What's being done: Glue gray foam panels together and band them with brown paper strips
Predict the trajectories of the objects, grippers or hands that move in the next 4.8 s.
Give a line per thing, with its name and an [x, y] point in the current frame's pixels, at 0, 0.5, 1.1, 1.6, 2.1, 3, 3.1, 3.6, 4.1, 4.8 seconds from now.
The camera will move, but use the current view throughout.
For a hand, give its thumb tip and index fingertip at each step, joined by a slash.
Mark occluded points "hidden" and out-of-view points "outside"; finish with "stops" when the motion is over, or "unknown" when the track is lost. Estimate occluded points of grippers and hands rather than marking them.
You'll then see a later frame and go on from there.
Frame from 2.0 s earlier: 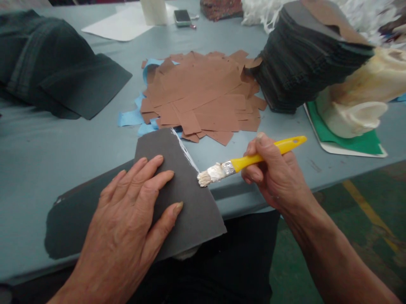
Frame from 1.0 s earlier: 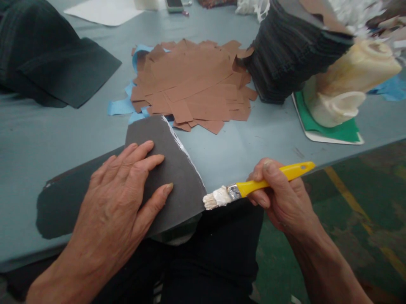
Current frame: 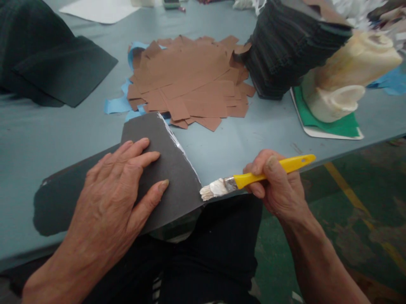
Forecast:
yellow-handled glue brush: [254, 177] [255, 183] [258, 185] [244, 141] [257, 156] [288, 188] [295, 195] [336, 239] hidden hidden
gray foam panel: [158, 173] [159, 173] [159, 172] [158, 173] [159, 173] [157, 176] [154, 177] [150, 180] [12, 145] hidden
left hand: [159, 183]/[158, 158] [160, 181]/[159, 158] [160, 183]/[159, 158] [160, 182]/[157, 159] [160, 182]/[158, 159] [160, 192]/[155, 159] [161, 203]/[149, 161] [139, 219]/[155, 219] unknown
right hand: [267, 155]/[253, 175] [269, 161]/[255, 181] [264, 165]/[253, 186] [257, 111]/[240, 141] [267, 128]/[252, 154] [313, 174]/[286, 189] [324, 184]/[293, 192] [381, 270]/[318, 232] unknown

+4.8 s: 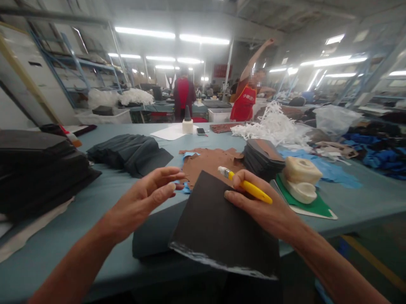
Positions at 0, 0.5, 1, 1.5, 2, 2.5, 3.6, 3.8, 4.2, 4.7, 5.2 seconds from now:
yellow-handled glue brush: [246, 186] [233, 212] [228, 213] [229, 212] [243, 190] [230, 184] [229, 185] [232, 184] [239, 196] [243, 203] [253, 211]
gray foam panel: [225, 230] [204, 246] [198, 239] [198, 243] [194, 240] [191, 238] [191, 235] [191, 234] [191, 239] [193, 243] [195, 238]
left hand: [176, 187]/[183, 175] [200, 206]/[193, 210] unknown
right hand: [225, 191]/[237, 194] [216, 211]/[224, 216] [217, 215]/[219, 215] [218, 214]/[220, 215] [247, 178]/[239, 189] [227, 175]/[224, 184] [226, 174]/[226, 187] [228, 174]/[228, 186] [236, 183]/[233, 198] [239, 189]/[237, 206] [248, 198]/[244, 216]

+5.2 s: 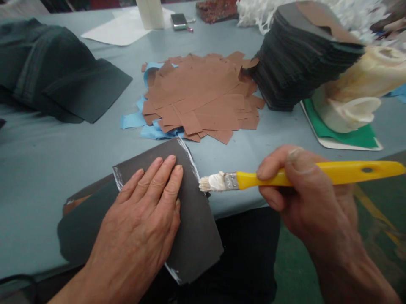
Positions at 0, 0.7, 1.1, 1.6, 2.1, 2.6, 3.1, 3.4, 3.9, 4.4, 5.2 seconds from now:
yellow-handled glue brush: [293, 177] [294, 215] [325, 240] [321, 242] [321, 245] [316, 247] [298, 234] [305, 244] [324, 264] [318, 282] [318, 279]
gray foam panel: [171, 207] [172, 199] [172, 195] [172, 197] [172, 198] [171, 200] [171, 199] [172, 197] [170, 193] [171, 188] [171, 188]
left hand: [174, 204]/[182, 171] [179, 202]/[182, 168] [199, 224]/[182, 167] [196, 219]/[182, 163] outside/[166, 249] [210, 266]/[212, 235] [209, 254]/[199, 224] [201, 248]/[187, 218] [196, 240]/[192, 217] [194, 235]/[197, 216] [191, 235]/[194, 217]
right hand: [284, 144]/[260, 184] [294, 185]/[264, 213] [336, 216]/[298, 238] [347, 228]/[307, 240] [346, 226]/[317, 246] [334, 226]/[309, 246] [307, 213]/[280, 232] [316, 222]/[287, 240] [334, 244]/[302, 260] [321, 264]/[294, 282] [316, 258]/[287, 273]

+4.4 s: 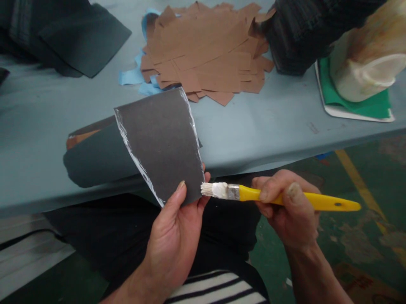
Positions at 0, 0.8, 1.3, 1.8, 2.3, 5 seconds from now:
yellow-handled glue brush: [279, 198] [279, 195] [277, 191] [285, 182] [275, 158] hidden
gray foam panel: [164, 144] [165, 144] [164, 145] [167, 150] [167, 153] hidden
left hand: [182, 179]/[186, 164] [179, 179]/[183, 164] [179, 177]/[183, 164] [178, 179]/[175, 165] [179, 179]/[175, 166] unknown
right hand: [284, 182]/[260, 203] [281, 177]/[255, 197] [289, 177]/[259, 199] [298, 159]/[261, 184] [284, 131]/[251, 168] unknown

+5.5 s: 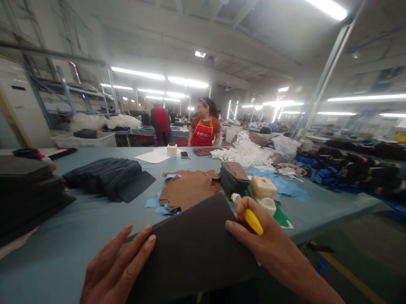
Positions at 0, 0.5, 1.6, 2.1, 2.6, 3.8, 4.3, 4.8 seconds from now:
yellow-handled glue brush: [249, 215] [218, 206] hidden hidden hidden hidden [256, 221] [262, 225]
gray foam panel: [193, 249] [170, 224] hidden hidden [225, 197] hidden [226, 211] [231, 213]
small stack of dark green-topped panels: [149, 226] [149, 226] [158, 254] [158, 251] [162, 245] [158, 248] [160, 249] [165, 242]
left hand: [138, 269]/[142, 237] [113, 235]/[117, 238] [130, 294]/[132, 257] [124, 283]/[140, 261] [132, 273]/[151, 248] [141, 293]/[152, 228] [143, 279]/[153, 226] [167, 269]/[172, 218]
right hand: [227, 220]/[238, 222] [193, 211]/[213, 205] unknown

